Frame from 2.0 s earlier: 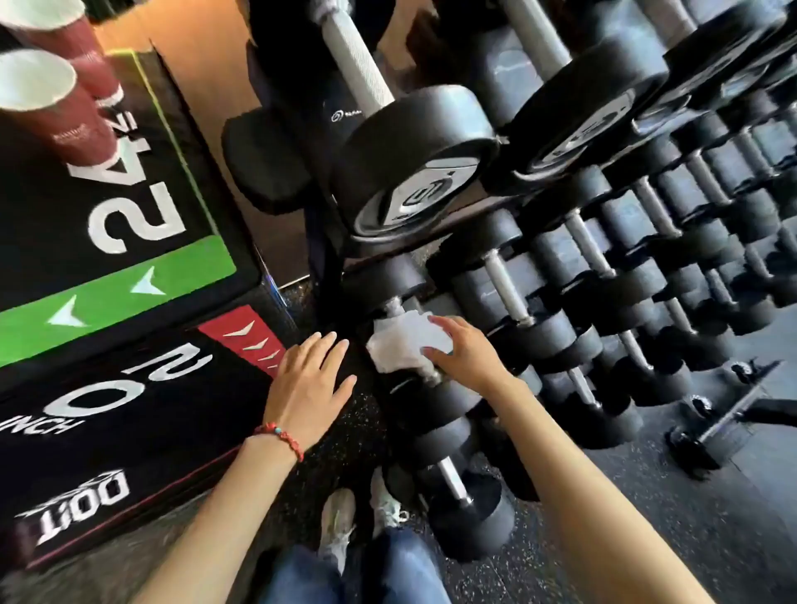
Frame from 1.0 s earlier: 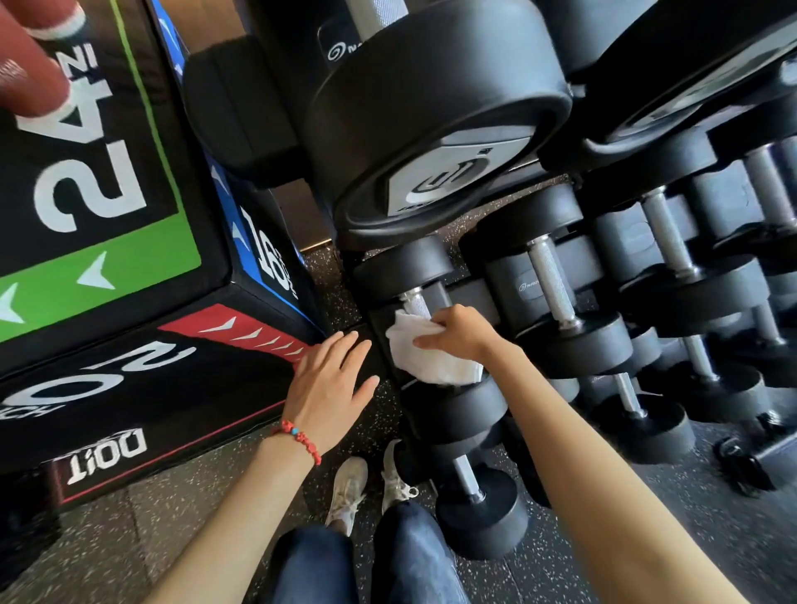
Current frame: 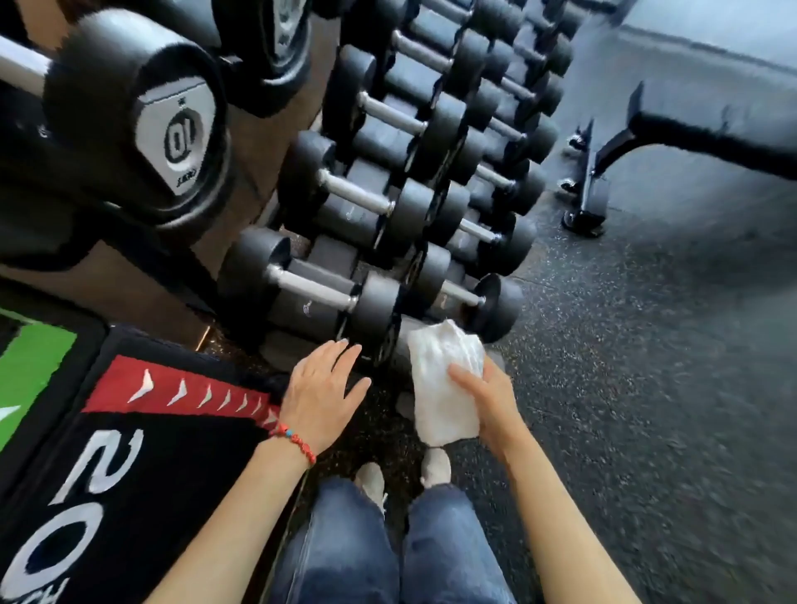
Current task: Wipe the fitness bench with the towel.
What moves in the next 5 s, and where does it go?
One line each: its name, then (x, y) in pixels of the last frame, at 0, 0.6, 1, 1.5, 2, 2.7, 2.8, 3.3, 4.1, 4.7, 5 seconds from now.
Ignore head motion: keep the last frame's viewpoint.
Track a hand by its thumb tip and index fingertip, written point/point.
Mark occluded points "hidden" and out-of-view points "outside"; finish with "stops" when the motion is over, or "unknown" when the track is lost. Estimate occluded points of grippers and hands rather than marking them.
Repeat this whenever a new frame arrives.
white towel: (445, 381) (658, 586) outside outside outside outside outside outside outside outside outside
left hand: (364, 376)/(354, 341) (588, 509)/(596, 469) outside outside outside outside outside outside outside outside outside
right hand: (444, 367)/(447, 354) (672, 574)/(671, 559) outside outside outside outside outside outside outside outside outside

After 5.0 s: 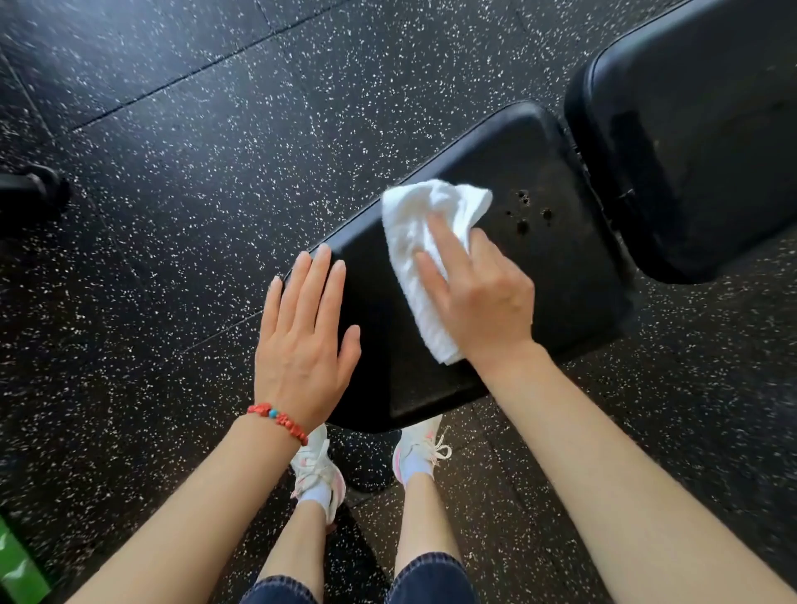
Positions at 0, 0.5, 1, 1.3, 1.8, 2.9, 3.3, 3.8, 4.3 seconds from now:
white towel: (430, 259) (477, 292) (495, 345) (600, 302) (547, 178) (637, 105) (649, 135) (702, 226) (721, 183)
left hand: (347, 315)/(331, 261) (371, 301)/(370, 243) (376, 304)/(377, 245) (405, 308)/(415, 250) (406, 306)/(413, 250) (535, 220)/(526, 163) (533, 221)/(523, 165) (539, 218)/(524, 163) (635, 162)/(637, 107)
right hand: (424, 241)/(443, 211) (470, 277)/(491, 254) (487, 335)/(506, 321) (609, 288)/(634, 272) (562, 146)/(570, 143) (622, 76)/(666, 52) (624, 116)/(676, 80) (686, 208)/(719, 192) (708, 150)/(750, 139)

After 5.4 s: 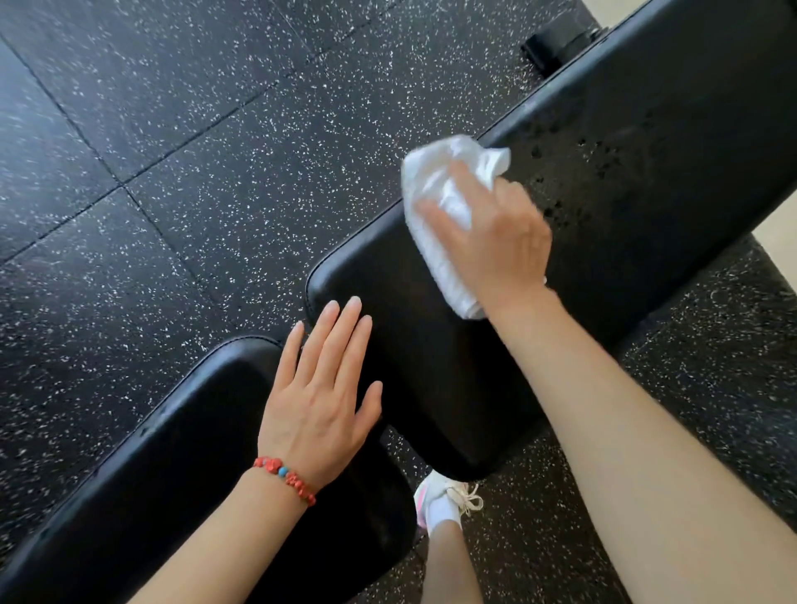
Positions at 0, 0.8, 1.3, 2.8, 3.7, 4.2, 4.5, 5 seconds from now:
white towel: (451, 217) (504, 286) (529, 343) (612, 165) (609, 87) (651, 97) (743, 18) (796, 74)
left hand: (370, 372)/(358, 311) (432, 315)/(419, 256) (442, 316)/(425, 257) (520, 280)/(509, 223) (560, 200)/(536, 150) (575, 184)/(548, 136) (629, 149)/(608, 93) (642, 147)/(621, 97)
right hand: (422, 198)/(459, 163) (484, 271)/(514, 238) (510, 320)/(540, 300) (586, 149)/(604, 126) (577, 78)/(602, 44) (633, 69)/(637, 55) outside (784, 50)/outside

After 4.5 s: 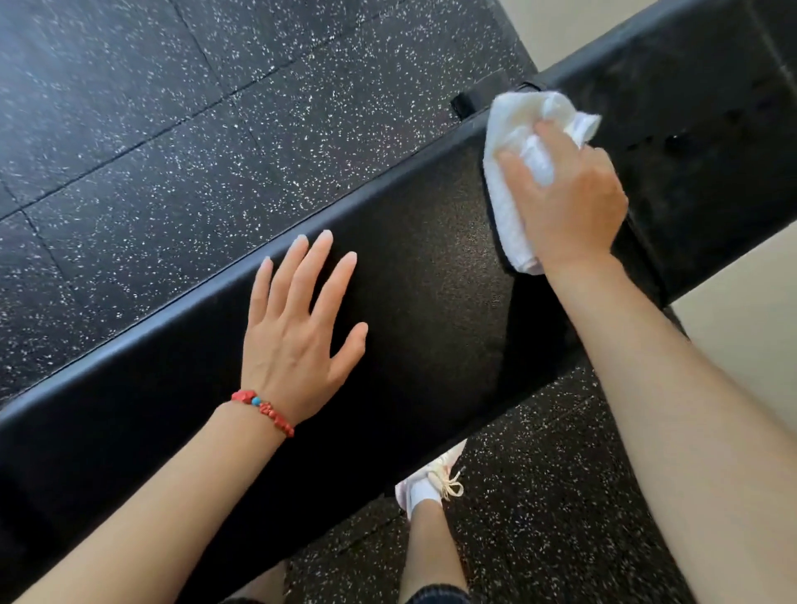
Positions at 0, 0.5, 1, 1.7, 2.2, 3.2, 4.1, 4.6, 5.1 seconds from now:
white towel: (530, 172) (581, 242) (602, 299) (559, 173) (707, 230) (659, 77) (635, 46) (696, 29) (780, 112)
left hand: (358, 315)/(345, 250) (387, 309)/(378, 247) (455, 307)/(459, 246) (453, 302)/(457, 242) (547, 232)/(521, 174) (541, 192)/(523, 139) (540, 194)/(526, 139) (605, 132)/(589, 76) (607, 134)/(586, 82)
right hand: (510, 145)/(542, 126) (561, 219)/(592, 203) (583, 273)/(613, 262) (539, 151)/(566, 134) (694, 212)/(707, 191) (646, 42)/(668, 25) (619, 21)/(638, 7) (681, 3)/outside (770, 91)/(791, 76)

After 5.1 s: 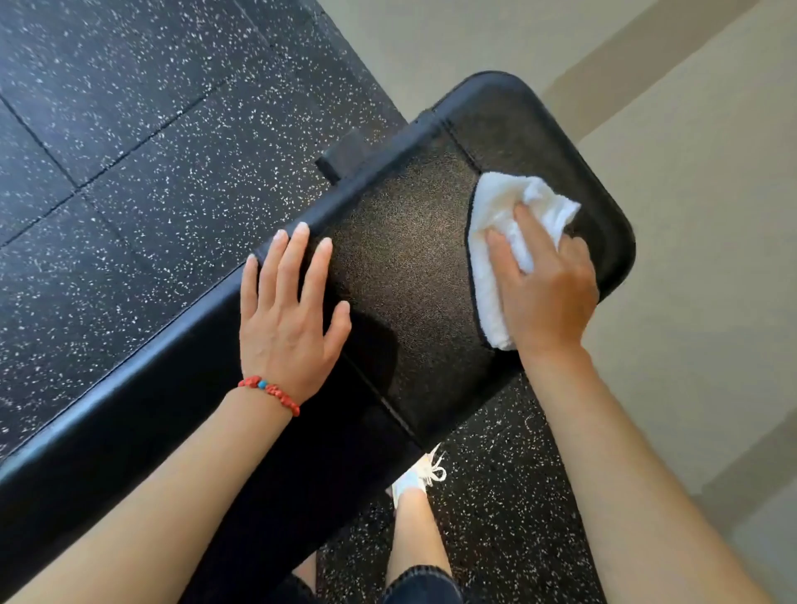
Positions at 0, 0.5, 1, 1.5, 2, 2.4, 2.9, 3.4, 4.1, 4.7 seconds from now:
white towel: (513, 249) (508, 315) (545, 316) (549, 208) (477, 136) (454, 131) (539, 301) (694, 545) outside hidden
left hand: (342, 296)/(320, 241) (392, 302)/(391, 243) (417, 285)/(412, 225) (414, 285)/(409, 226) (413, 286)/(411, 225) (414, 286)/(412, 228) (392, 310)/(389, 247) (393, 465)/(402, 356) outside outside
right hand: (498, 232)/(519, 212) (494, 290)/(520, 283) (532, 293)/(558, 282) (533, 178)/(557, 161) (456, 112)/(472, 89) (426, 98)/(441, 82) (533, 267)/(538, 255) (701, 512)/(747, 467) outside unknown

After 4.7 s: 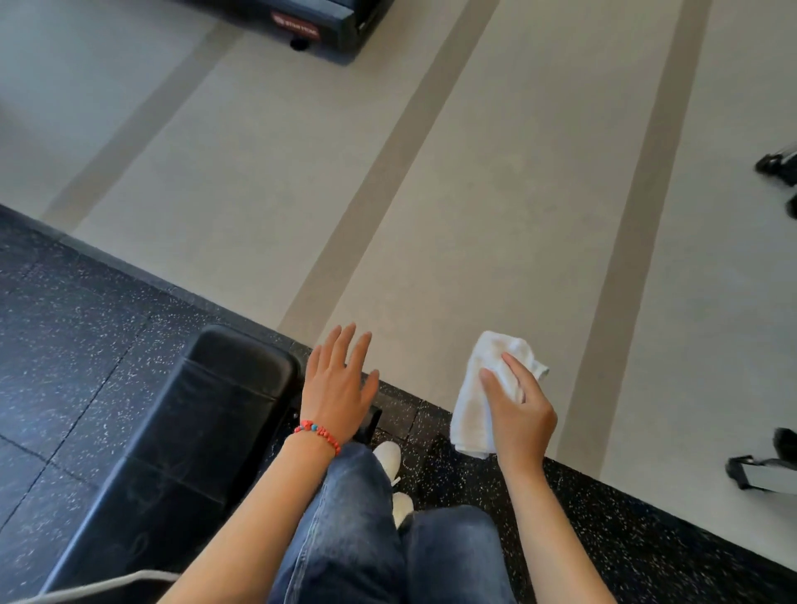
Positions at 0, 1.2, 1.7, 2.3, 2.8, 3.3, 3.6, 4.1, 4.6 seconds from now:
white towel: (491, 391) (338, 86) (143, 18) outside outside outside outside outside outside
left hand: (374, 369)/(364, 332) (266, 145)/(241, 137) (86, 100)/(53, 92) outside outside outside outside outside outside
right hand: (484, 371)/(498, 355) (324, 79)/(319, 65) (124, 9)/outside outside outside outside outside outside outside

